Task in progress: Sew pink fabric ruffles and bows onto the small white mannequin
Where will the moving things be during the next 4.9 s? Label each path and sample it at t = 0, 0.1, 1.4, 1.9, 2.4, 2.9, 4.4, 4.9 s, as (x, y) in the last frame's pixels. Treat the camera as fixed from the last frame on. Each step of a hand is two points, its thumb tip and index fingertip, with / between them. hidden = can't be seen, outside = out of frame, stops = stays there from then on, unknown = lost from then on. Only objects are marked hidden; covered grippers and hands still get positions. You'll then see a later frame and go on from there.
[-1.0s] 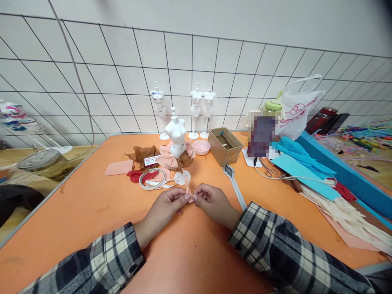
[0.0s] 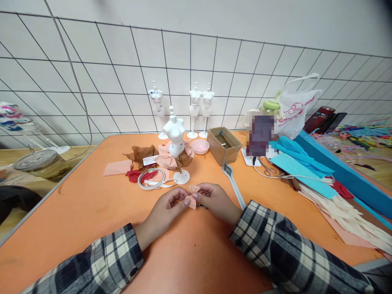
left hand: (193, 199)/(190, 203) (194, 200)/(191, 201) (191, 198)/(190, 207) (193, 201)/(192, 203) (190, 199)/(190, 204) (191, 199)/(190, 200) (195, 201)/(191, 189) (196, 201)/(196, 207)
right hand: (192, 195)/(193, 199) (191, 196)/(192, 196) (192, 199)/(190, 190) (192, 198)/(195, 194) (191, 199)/(194, 199) (190, 204)/(194, 197) (194, 198)/(194, 196) (197, 198)/(194, 200)

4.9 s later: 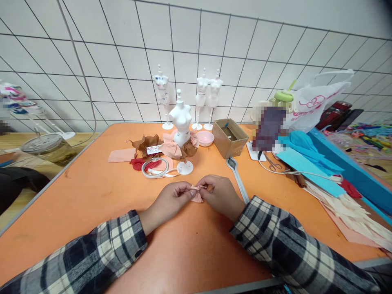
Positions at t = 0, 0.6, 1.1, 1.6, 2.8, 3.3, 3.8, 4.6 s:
pink fabric bow: (197, 194) (193, 189) (198, 191) (198, 196) (195, 185) (195, 187) (196, 189) (197, 170)
left hand: (199, 191)/(199, 197) (192, 186)/(194, 189) (195, 191)/(200, 191) (197, 195)/(198, 197) (193, 186)/(192, 186) (195, 187)/(195, 188) (196, 189)/(195, 190) (175, 167)/(173, 167)
right hand: (200, 189)/(197, 190) (199, 191)/(192, 188) (198, 185)/(197, 190) (200, 188)/(197, 192) (202, 184)/(196, 171) (199, 185)/(196, 180) (199, 186)/(199, 188) (198, 166)/(195, 157)

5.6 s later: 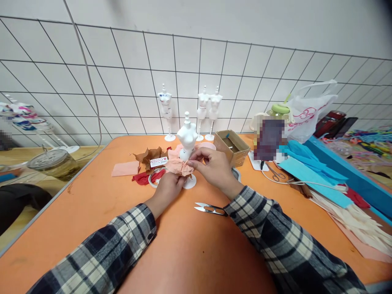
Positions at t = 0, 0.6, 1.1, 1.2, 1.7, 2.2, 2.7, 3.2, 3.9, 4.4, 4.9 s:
pink fabric bow: (186, 167) (186, 170) (184, 171) (186, 171) (198, 160) stops
white tape roll: (157, 177) (157, 177) (157, 177) (157, 177) (157, 177) (157, 177) (164, 177) (165, 175) (177, 196) (196, 199) (199, 204)
black thread snips: (210, 209) (210, 209) (210, 209) (210, 209) (212, 210) (212, 203) (213, 198) (214, 193) (216, 190) (220, 191) (220, 191)
left hand: (184, 176)/(187, 175) (185, 179)/(186, 187) (184, 179)/(186, 183) (183, 179)/(187, 181) (187, 174)/(185, 181) (190, 169)/(186, 177) (161, 173)/(160, 174) (163, 182)/(160, 183) (184, 195)/(175, 204) (199, 211)/(201, 212) (204, 217)/(198, 221)
right hand: (190, 162)/(191, 163) (193, 164)/(190, 165) (194, 181)/(181, 179) (195, 185)/(180, 180) (213, 208)/(207, 200) (219, 209)/(220, 203) (220, 201)/(220, 197) (221, 195)/(221, 192) (223, 192)/(223, 189) (207, 214)/(204, 206) (209, 212)/(207, 213)

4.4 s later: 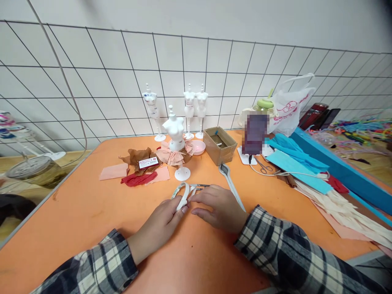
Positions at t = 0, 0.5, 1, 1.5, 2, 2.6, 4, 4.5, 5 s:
black thread snips: (202, 186) (202, 186) (202, 186) (202, 186) (202, 186) (202, 186) (192, 197) stops
left hand: (186, 209)/(189, 209) (192, 214)/(187, 218) (176, 208)/(184, 206) (182, 212)/(185, 212) (177, 209)/(186, 212) (181, 206)/(183, 209) (182, 203)/(182, 209) (185, 211)/(188, 213) (185, 211)/(188, 212)
right hand: (193, 211)/(191, 203) (196, 209)/(194, 210) (203, 202)/(210, 208) (200, 208)/(192, 206) (206, 210)/(214, 215) (215, 192)/(203, 186) (196, 202)/(196, 203) (195, 203)/(196, 207) (198, 201)/(200, 207)

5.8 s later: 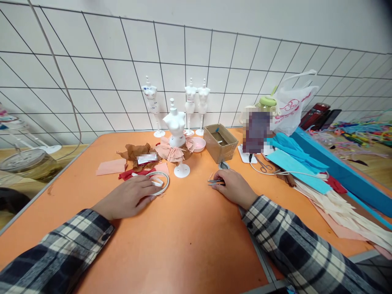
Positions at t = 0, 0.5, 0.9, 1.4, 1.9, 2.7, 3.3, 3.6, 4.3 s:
white tape roll: (157, 183) (146, 169) (147, 169) (149, 172) stops
black thread snips: (216, 183) (218, 182) (224, 182) stops
pink fabric rectangle: (161, 167) (161, 167) (160, 169) (172, 199) (189, 193) (189, 193) (189, 194) (190, 196) (190, 198)
left hand: (154, 196)/(162, 193) (144, 182)/(150, 177) (146, 177)/(149, 172) (149, 182)/(152, 173) (189, 213)/(191, 209) (187, 204)/(187, 206) stops
right hand: (214, 186)/(215, 182) (208, 185)/(210, 179) (159, 197)/(159, 176) (183, 218)/(186, 209) (194, 203)/(194, 205) (198, 200)/(196, 204) stops

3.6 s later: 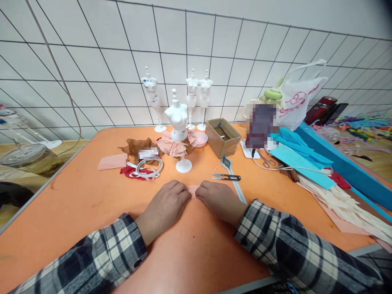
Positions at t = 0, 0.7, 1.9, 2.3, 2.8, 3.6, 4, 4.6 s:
pink fabric rectangle: (192, 190) (193, 193) (193, 198) (194, 199) (195, 194) (196, 192) (194, 189) (194, 186)
right hand: (201, 196)/(203, 199) (200, 195)/(201, 198) (199, 198)/(200, 200) (199, 195)/(199, 192) (218, 170)/(209, 168) (217, 171)/(213, 170) (216, 173)/(212, 163) (192, 203)/(194, 206)

